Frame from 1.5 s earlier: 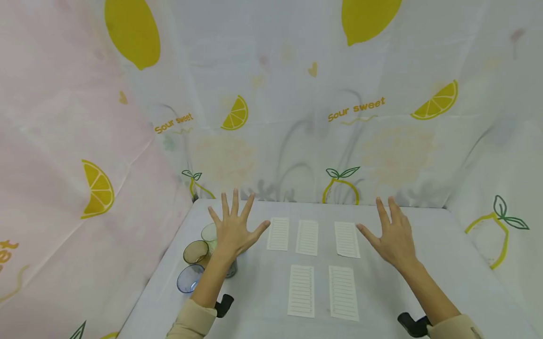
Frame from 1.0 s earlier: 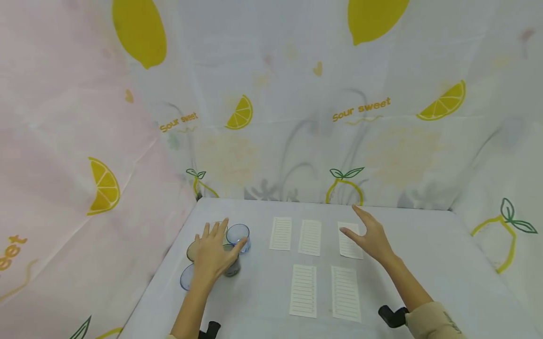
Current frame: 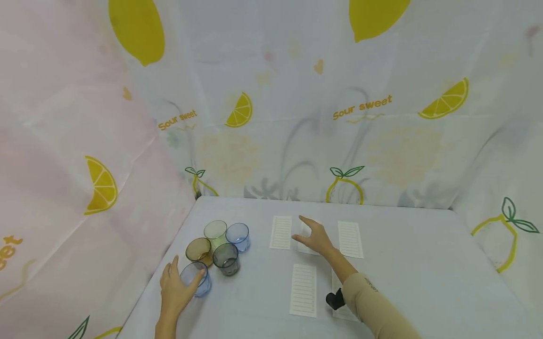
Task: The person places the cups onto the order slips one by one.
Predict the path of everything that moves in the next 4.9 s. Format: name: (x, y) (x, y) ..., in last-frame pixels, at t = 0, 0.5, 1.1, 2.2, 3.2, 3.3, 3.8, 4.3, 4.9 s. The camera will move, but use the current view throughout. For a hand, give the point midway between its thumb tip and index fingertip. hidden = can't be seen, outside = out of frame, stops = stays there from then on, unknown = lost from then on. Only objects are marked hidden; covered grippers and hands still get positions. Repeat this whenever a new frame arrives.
blue glass cup: (197, 279) (197, 279) (197, 277) (197, 278) (234, 227) (240, 225) (262, 214) (272, 215) (277, 218)
left hand: (183, 265) (183, 266) (184, 268) (188, 277) (226, 226) (233, 223) (256, 213) (267, 213) (272, 217)
right hand: (292, 228) (279, 234) (274, 246) (280, 244) stops

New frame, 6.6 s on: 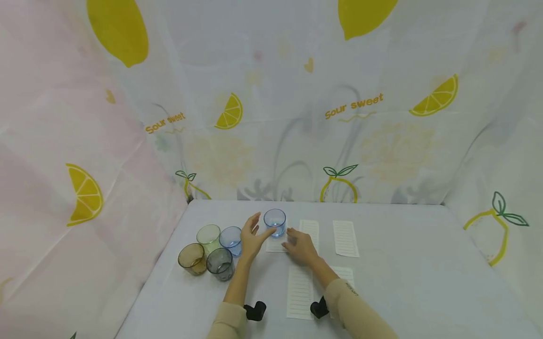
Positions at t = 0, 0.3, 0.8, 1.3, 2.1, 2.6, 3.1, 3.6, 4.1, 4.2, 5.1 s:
amber glass cup: (193, 259) (193, 259) (193, 259) (193, 259) (190, 254) (200, 224) (249, 209) (274, 206) (292, 205) (295, 207) (307, 210)
left hand: (262, 222) (246, 230) (204, 237) (181, 248) (182, 252) (193, 222) (240, 207) (265, 203) (284, 202) (287, 203) (302, 206)
right hand: (280, 238) (293, 238) (310, 248) stops

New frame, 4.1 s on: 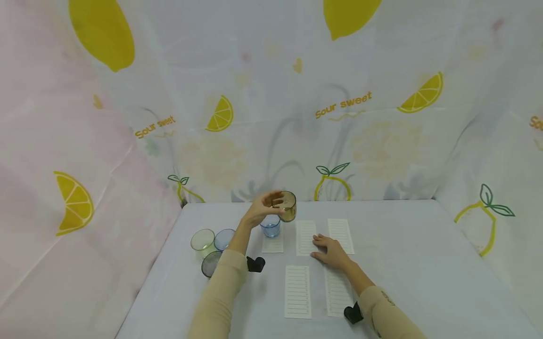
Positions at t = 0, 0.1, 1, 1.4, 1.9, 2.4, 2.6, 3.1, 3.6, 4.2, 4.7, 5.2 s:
amber glass cup: (285, 205) (288, 207) (301, 210) (305, 214) (305, 219) (307, 224) stops
left hand: (278, 203) (281, 203) (296, 206) (299, 210) (301, 215) (301, 220) (300, 220) (299, 220) (283, 214) (212, 226) (176, 257) (187, 273)
right hand: (308, 248) (308, 248) (308, 248) (308, 248) (308, 248) (305, 247) (307, 248) (308, 249) (311, 244) (343, 240) (344, 250) (342, 250)

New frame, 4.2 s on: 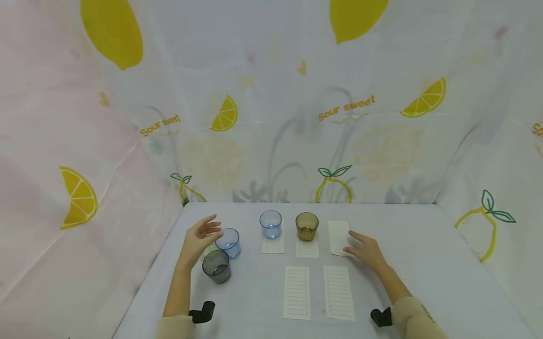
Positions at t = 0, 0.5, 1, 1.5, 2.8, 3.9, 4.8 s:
gray glass cup: (216, 266) (216, 266) (216, 266) (217, 266) (218, 264) (243, 234) (289, 220)
left hand: (214, 225) (177, 255) (188, 271) (204, 270) (211, 265) (234, 234) (282, 218)
right hand: (343, 241) (344, 251) (342, 252) (345, 254) (347, 257) stops

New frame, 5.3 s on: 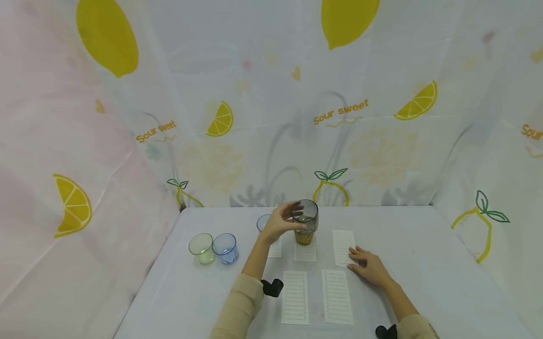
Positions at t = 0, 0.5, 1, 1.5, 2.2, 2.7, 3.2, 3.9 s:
gray glass cup: (305, 216) (322, 214) (331, 217) (339, 220) (343, 229) (346, 233) stops
left hand: (299, 215) (314, 212) (325, 215) (332, 218) (338, 227) (339, 232) (339, 234) (318, 243)

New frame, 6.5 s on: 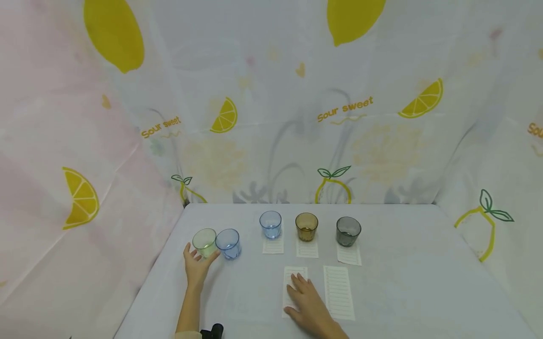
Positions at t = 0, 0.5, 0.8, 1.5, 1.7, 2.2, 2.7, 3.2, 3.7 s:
green glass cup: (204, 242) (205, 242) (205, 241) (205, 243) (205, 243) (203, 243) (193, 243) (199, 244) (225, 254)
left hand: (196, 248) (197, 246) (197, 246) (194, 245) (195, 243) (194, 244) (183, 243) (190, 244) (216, 253)
right hand: (282, 301) (284, 307) (285, 308) (291, 305) stops

